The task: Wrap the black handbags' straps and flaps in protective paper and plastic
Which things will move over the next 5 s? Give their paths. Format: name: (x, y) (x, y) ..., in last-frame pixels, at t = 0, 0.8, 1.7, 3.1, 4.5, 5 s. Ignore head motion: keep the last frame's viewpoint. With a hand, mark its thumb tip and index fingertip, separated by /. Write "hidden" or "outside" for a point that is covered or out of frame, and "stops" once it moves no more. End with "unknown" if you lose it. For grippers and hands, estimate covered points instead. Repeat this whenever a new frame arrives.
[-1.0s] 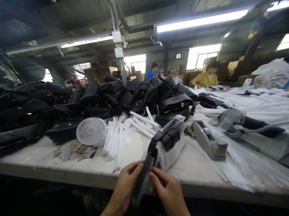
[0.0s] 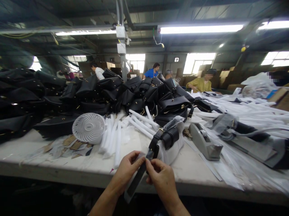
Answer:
translucent plastic strap wrap: (137, 178) (149, 162) (145, 173) (144, 176) (140, 182) (139, 182)
left hand: (145, 156)/(146, 156) (144, 173)/(152, 164) unknown
right hand: (145, 159)/(145, 170) (149, 158)/(148, 173) (150, 159)/(152, 178) (148, 161)/(146, 170) stops

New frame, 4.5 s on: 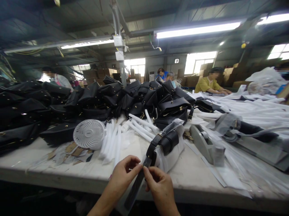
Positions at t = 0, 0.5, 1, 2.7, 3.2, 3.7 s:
translucent plastic strap wrap: (135, 188) (133, 189) (132, 189) (133, 185) (134, 186) (138, 180)

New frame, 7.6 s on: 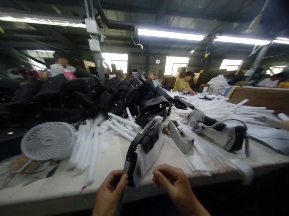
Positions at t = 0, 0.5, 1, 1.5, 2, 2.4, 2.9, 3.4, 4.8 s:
black handbag partly wrapped in white paper: (145, 149) (143, 143) (143, 145) (145, 145) (145, 145) (144, 148) (143, 152) (142, 155) (143, 150)
translucent plastic strap wrap: (124, 179) (122, 175) (116, 194) (117, 194) (118, 198) (116, 200) (116, 197) (117, 195) (117, 191)
left hand: (127, 174)/(125, 174) (127, 173)/(126, 175) (125, 177)/(126, 178) (124, 178)/(125, 179) (125, 178)/(124, 186) (124, 180)/(115, 187) (124, 179)/(115, 186) (123, 178)/(115, 187) (124, 167)/(128, 170)
right hand: (155, 172)/(153, 177) (123, 166)/(127, 177) (126, 176)/(124, 177) (125, 177)/(124, 177) (126, 176)/(124, 177) (132, 177)/(131, 180) (115, 173)/(125, 170) (118, 177)/(120, 171) (159, 135)/(154, 132)

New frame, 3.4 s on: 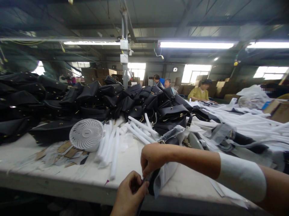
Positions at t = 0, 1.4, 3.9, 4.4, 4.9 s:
translucent plastic strap wrap: (143, 194) (143, 191) hidden hidden (147, 176)
left hand: (149, 180)/(140, 186) (149, 169)/(151, 174) unknown
right hand: (144, 177)/(145, 173) (183, 145)/(178, 141) (224, 152)/(219, 152) (224, 160)/(220, 165) (193, 175)/(190, 180)

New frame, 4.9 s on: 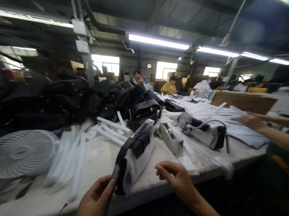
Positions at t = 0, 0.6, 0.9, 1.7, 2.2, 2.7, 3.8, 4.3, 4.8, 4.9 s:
black handbag partly wrapped in white paper: (136, 155) (132, 150) (132, 151) (135, 149) (138, 148) (139, 149) (139, 149) (138, 152) (134, 161) (134, 160)
translucent plastic strap wrap: (113, 183) (112, 179) (112, 179) (110, 190) (108, 198) (106, 208) (102, 213) (107, 215) (112, 207) (112, 204)
left hand: (116, 179)/(115, 178) (113, 180)/(115, 181) (111, 180)/(110, 172) (113, 183)/(118, 172) (117, 184)/(123, 175) (120, 187)/(125, 185) (120, 189)/(118, 197) (120, 190)/(120, 196) (118, 193)/(120, 195) (117, 193)/(119, 194)
right hand: (157, 167)/(156, 171) (110, 174)/(113, 183) (112, 172)/(116, 183) (115, 182)/(116, 185) (120, 182)/(119, 192) (122, 183)/(117, 191) (123, 180)/(121, 196) (125, 190)/(128, 201) (107, 180)/(114, 176) (108, 182)/(114, 180)

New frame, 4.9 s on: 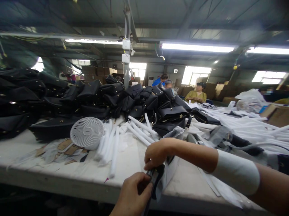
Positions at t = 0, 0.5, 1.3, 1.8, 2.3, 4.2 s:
black handbag partly wrapped in white paper: (168, 161) (167, 161) (168, 160) (168, 151) (165, 156) (169, 154)
translucent plastic strap wrap: (149, 191) (152, 188) (148, 194) (143, 197) (142, 193) hidden
left hand: (152, 184)/(153, 186) (152, 184)/(152, 186) (153, 182)/(152, 185) (153, 180)/(151, 184) (151, 175)/(153, 181) unknown
right hand: (146, 171)/(152, 171) (150, 174)/(150, 175) (149, 172)/(148, 169) (149, 172)/(149, 176) (171, 175)/(165, 174) (165, 139)/(168, 132)

